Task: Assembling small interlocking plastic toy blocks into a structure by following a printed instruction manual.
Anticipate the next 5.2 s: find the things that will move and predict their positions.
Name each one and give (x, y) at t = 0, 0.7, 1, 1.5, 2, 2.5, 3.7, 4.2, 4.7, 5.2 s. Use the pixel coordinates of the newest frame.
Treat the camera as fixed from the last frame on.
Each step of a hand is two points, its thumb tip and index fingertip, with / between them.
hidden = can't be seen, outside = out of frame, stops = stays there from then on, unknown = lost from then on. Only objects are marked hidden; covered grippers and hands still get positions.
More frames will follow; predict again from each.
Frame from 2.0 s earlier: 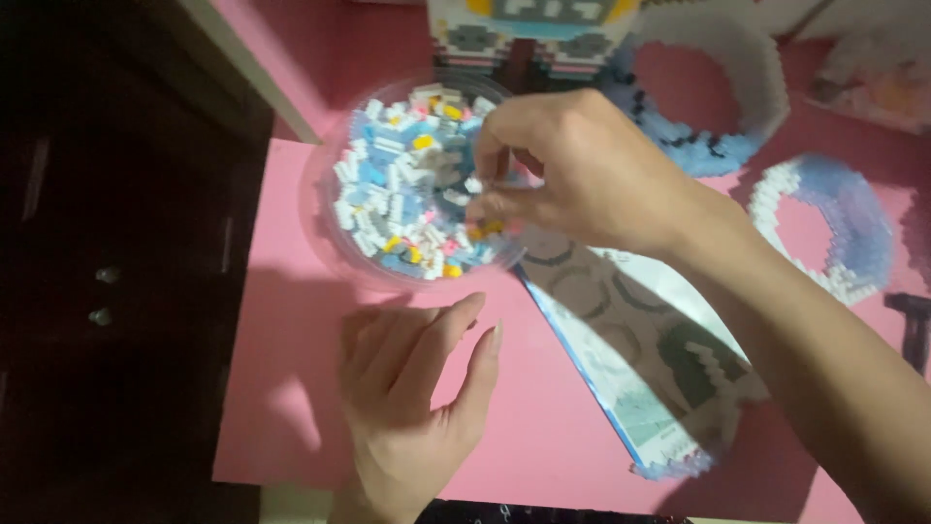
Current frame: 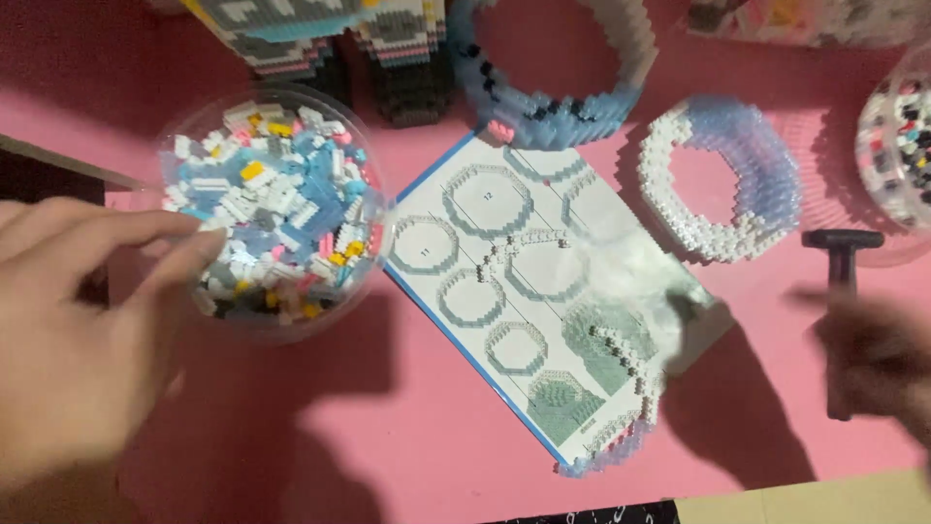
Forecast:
curved white and lilac block strip: (644, 393) (644, 393) (631, 362) (628, 349) (630, 351) (591, 333) (577, 344) stops
long white block: hidden (717, 463) (635, 428) (615, 395) (594, 359) (572, 321) (564, 321) stops
left hand: (211, 237)/(202, 231) (556, 324)/(532, 297) (629, 403)/(638, 389) (588, 349)/(586, 342) (578, 349)/(557, 303) (544, 302)/(552, 319) (529, 317)/(552, 320) (531, 316)/(550, 320) (527, 318)/(549, 319) (531, 312)/(550, 318)
right hand: (819, 401)/(777, 338) (675, 480)/(656, 451) (640, 420)/(646, 414) (597, 369)/(640, 347) (594, 357)/(614, 318) (588, 342)/(599, 338) (578, 356)/(582, 337) (575, 352)/(575, 340) (579, 355)/(581, 335) (587, 362)/(585, 332)

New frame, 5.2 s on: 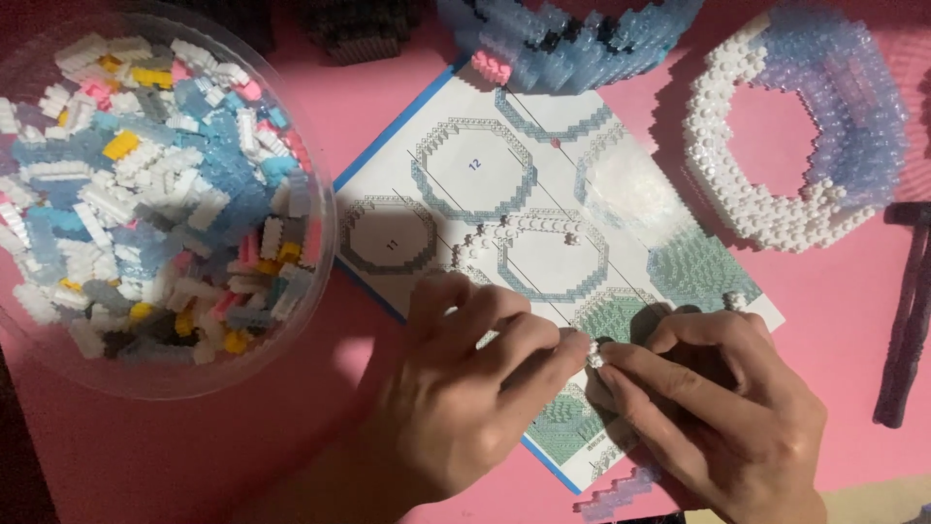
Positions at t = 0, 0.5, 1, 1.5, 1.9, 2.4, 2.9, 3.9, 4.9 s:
curved white and lilac block strip: (596, 358) (609, 359) (608, 362) (611, 360) (586, 339) (596, 346) (600, 342) (583, 337) (576, 341)
long white block: (589, 349) (586, 349) (586, 349) (603, 359) (589, 353) (571, 346) (555, 339) stops
left hand: (547, 334)/(571, 340) (595, 381)/(595, 349) (605, 402)/(581, 379) (587, 384)/(589, 359) (475, 310)/(490, 291) (527, 344)/(542, 332) (563, 354)/(554, 327) (507, 326)/(539, 339) (523, 334)/(524, 351)
right hand: (613, 383)/(611, 343) (620, 380)/(618, 341) (615, 393)/(622, 343) (629, 381)/(655, 325) (599, 359)/(594, 332) (604, 367)/(608, 335) (609, 363)/(611, 335) (598, 351)/(598, 327) (593, 362)/(589, 331)

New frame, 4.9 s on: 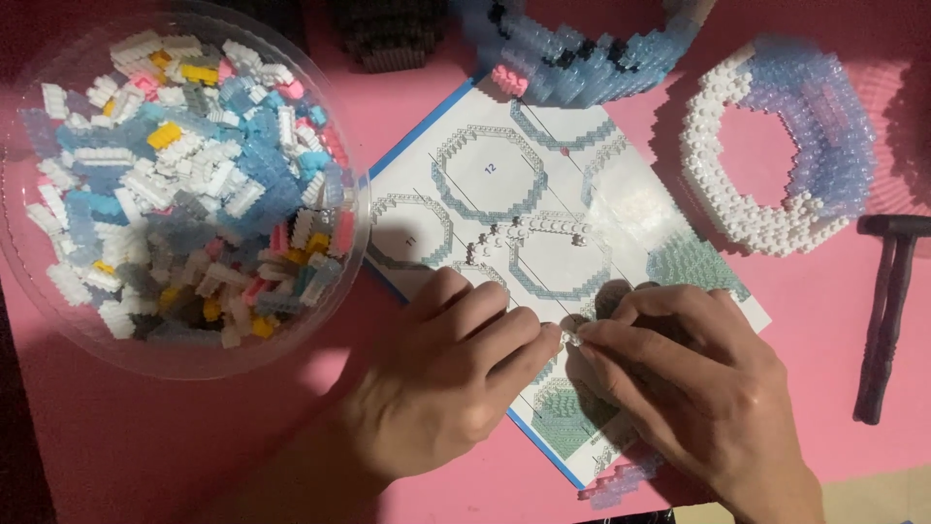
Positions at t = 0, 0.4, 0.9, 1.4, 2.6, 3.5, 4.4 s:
curved white and lilac block strip: (576, 339) (576, 336) (582, 336) (579, 338) (624, 485) (728, 412) (728, 412)
long white block: (564, 336) (563, 338) (563, 336) (563, 338) hidden (599, 345) (631, 363)
left hand: (531, 328)/(530, 345) (522, 333)/(532, 344) (525, 335)/(536, 340) (528, 339)/(541, 337) (559, 367)/(578, 333) (575, 395)/(568, 359) (667, 458)/(678, 430)
right hand: (593, 359)/(589, 329) (599, 356)/(590, 325) (592, 351)/(593, 342) (592, 350)/(587, 328) (598, 361)/(592, 325) outside outside

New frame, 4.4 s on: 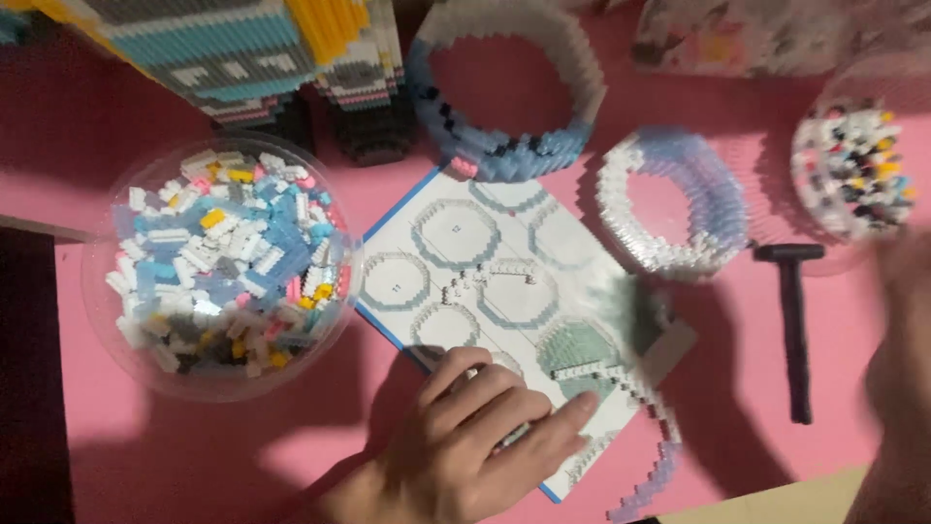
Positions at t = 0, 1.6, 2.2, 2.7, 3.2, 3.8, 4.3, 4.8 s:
curved white and lilac block strip: (658, 410) (658, 410) (658, 410) (658, 410) (589, 383) (562, 379) (558, 388) (553, 395)
small clear bowl of tiny blocks: (861, 163) (861, 163) (861, 163) (873, 137) (756, 168) stops
long white block: (576, 371) (576, 371) (576, 371) (576, 371) (576, 371) (548, 372) (544, 381) hidden
left hand: (590, 428)/(591, 401) (516, 376)/(512, 358) (507, 365)/(512, 366) (503, 365)/(504, 389) (511, 369)/(521, 384) (535, 393)/(522, 381) (537, 389)/(525, 370) (507, 367)/(528, 376)
right hand: (832, 299)/(807, 330) outside (886, 224)/(886, 221) (807, 205)/(820, 197) (558, 394)/(567, 358) (564, 385)/(562, 361) (565, 395)/(558, 369) (561, 401)/(554, 381)

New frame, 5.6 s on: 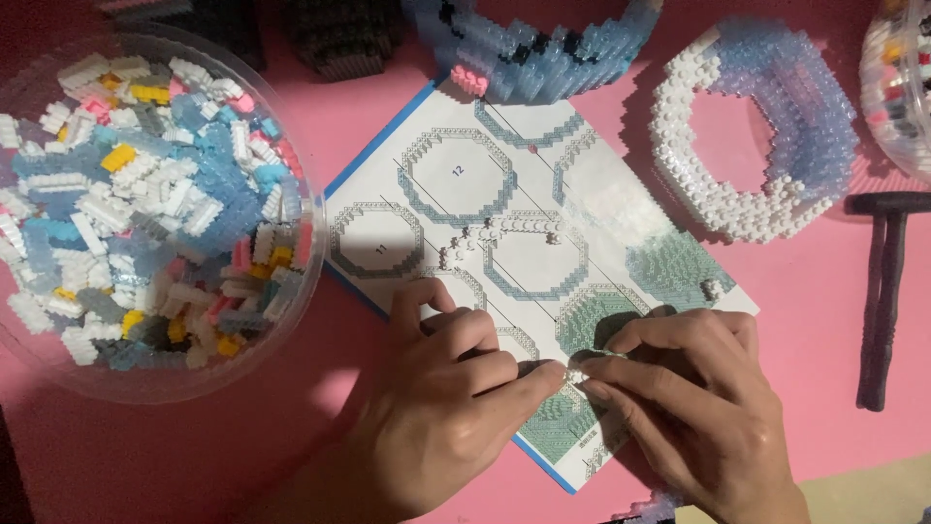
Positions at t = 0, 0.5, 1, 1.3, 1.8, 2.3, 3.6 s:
curved white and lilac block strip: (580, 377) (580, 375) (580, 376) (581, 376) (578, 374) (576, 374) (636, 507)
left hand: (527, 354)/(553, 368) (534, 352)/(557, 364) (541, 362)/(563, 364) (537, 358)/(558, 365) (545, 363)/(562, 367) (546, 368)/(558, 367) (543, 359)/(554, 368)
right hand: (597, 386)/(586, 364) (594, 385)/(586, 362) (592, 385)/(585, 360) (594, 385)/(585, 360) (591, 382)/(583, 355) (586, 380)/(588, 362) (583, 368)/(598, 352)

